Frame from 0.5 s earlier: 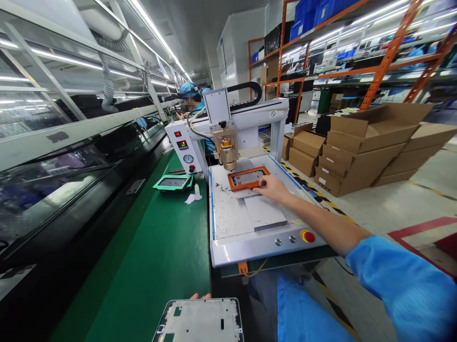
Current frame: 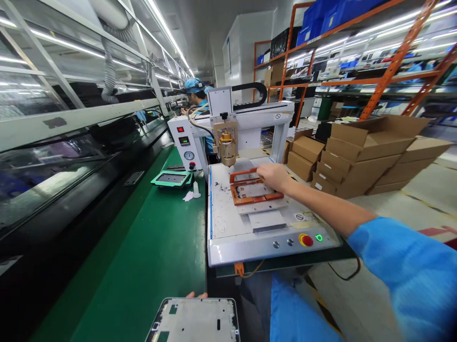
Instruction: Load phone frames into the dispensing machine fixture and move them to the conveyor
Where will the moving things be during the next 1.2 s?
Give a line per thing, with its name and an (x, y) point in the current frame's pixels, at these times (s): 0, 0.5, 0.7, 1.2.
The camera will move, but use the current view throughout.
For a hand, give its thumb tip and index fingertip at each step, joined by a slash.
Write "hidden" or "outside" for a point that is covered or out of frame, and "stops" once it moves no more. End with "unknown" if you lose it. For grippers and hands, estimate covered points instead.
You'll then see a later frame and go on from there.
silver phone frame: hidden hidden (218, 333) (187, 331)
silver phone frame: (253, 191) (248, 195) (211, 233) (129, 263)
right hand: (260, 175)/(260, 180) (261, 200)/(258, 186) (231, 233)/(226, 215) (216, 338)/(184, 292)

